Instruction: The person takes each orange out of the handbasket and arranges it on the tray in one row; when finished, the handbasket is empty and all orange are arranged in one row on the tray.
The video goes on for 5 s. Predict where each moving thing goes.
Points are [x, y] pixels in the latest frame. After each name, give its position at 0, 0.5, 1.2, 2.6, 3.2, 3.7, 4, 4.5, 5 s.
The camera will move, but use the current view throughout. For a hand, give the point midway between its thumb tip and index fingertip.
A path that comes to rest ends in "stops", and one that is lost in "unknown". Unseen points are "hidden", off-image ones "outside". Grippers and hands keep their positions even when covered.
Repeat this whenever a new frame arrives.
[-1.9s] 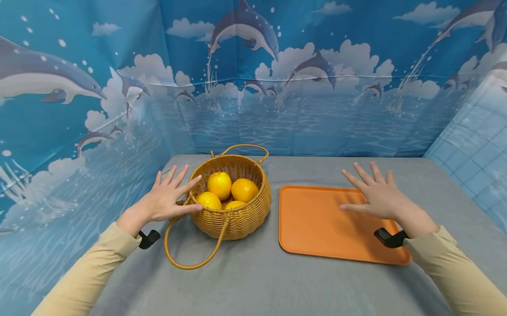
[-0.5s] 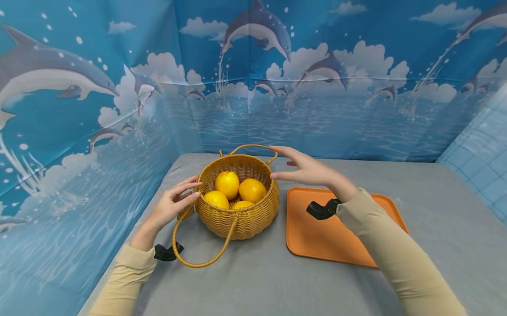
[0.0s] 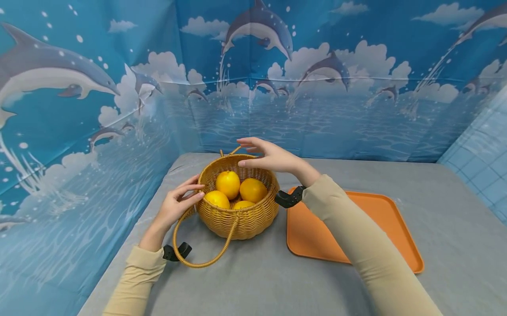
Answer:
right hand: [247, 151] [220, 147] [227, 169] [229, 178] [227, 182] [224, 184] [225, 186] stops

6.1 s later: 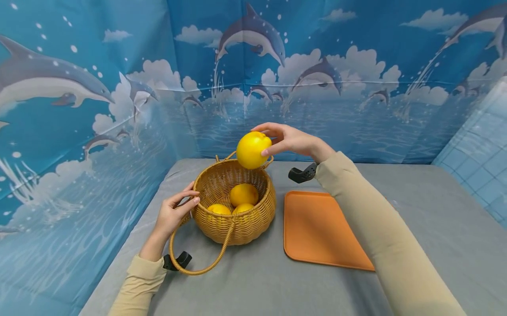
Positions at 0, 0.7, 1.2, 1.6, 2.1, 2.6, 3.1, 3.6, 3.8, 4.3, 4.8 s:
yellow orange: [253, 150] [292, 178] [298, 197] [296, 198] [295, 193] stops
right hand: [264, 143] [303, 169] [307, 188] [305, 188] [305, 181] [302, 187] [302, 186] [305, 175] [299, 167] [262, 158] [225, 169]

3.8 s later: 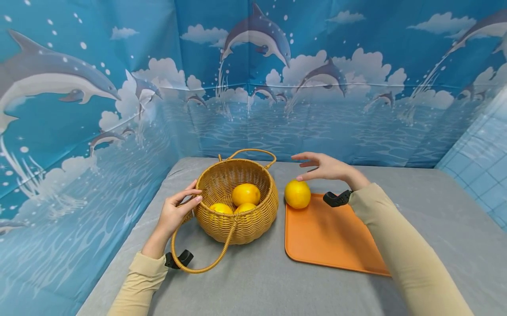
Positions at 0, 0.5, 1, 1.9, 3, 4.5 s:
yellow orange: [246, 195] [246, 195] [246, 195] [246, 195] [234, 196] [230, 193]
right hand: [303, 168] [266, 158] [229, 168] [233, 186] [238, 193] [233, 190]

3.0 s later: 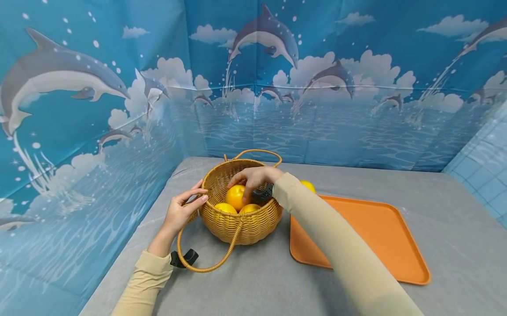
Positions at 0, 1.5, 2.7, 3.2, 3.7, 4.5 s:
yellow orange: [239, 197] [235, 193] [271, 157] [312, 163] [332, 179] [332, 193]
right hand: [244, 194] [238, 190] [284, 155] [327, 163] [345, 178] [342, 193]

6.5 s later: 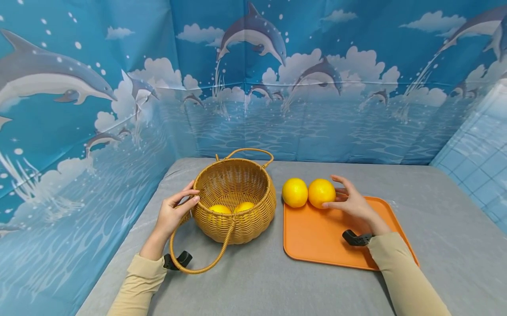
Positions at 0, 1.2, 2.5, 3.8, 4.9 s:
right hand: [336, 188] [264, 136] [219, 190] [226, 197] [226, 201]

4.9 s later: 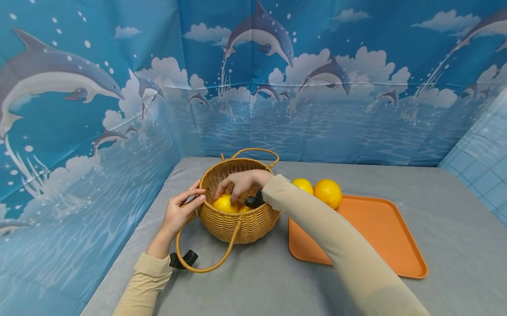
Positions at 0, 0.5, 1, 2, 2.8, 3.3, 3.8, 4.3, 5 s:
yellow orange: [226, 205] [227, 204] [228, 204] [229, 196] [250, 166] [302, 160] [340, 172] [361, 187] [360, 206]
right hand: [231, 202] [232, 202] [231, 203] [231, 192] [258, 162] [312, 156] [352, 168] [373, 183] [370, 198]

